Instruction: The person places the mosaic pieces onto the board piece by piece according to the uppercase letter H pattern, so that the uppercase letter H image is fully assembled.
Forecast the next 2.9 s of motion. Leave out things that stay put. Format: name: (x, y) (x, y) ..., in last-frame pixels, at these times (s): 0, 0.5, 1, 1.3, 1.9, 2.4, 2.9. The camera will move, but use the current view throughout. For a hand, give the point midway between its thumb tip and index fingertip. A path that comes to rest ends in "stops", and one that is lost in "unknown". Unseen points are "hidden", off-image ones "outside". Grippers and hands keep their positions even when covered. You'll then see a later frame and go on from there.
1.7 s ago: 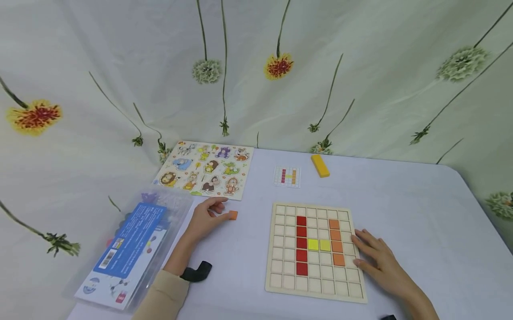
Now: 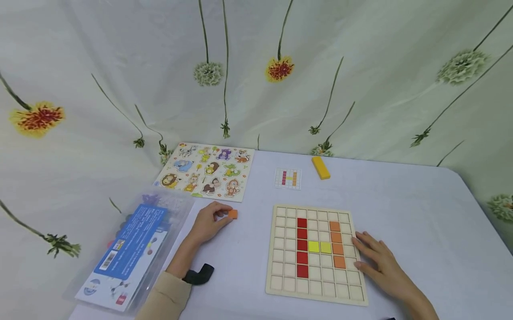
orange square mosaic tile: (233, 214) (243, 205) (297, 221) (331, 242) (344, 267) (341, 273) (341, 275)
left hand: (222, 214) (233, 206) (285, 222) (319, 242) (334, 266) (330, 274) (330, 276)

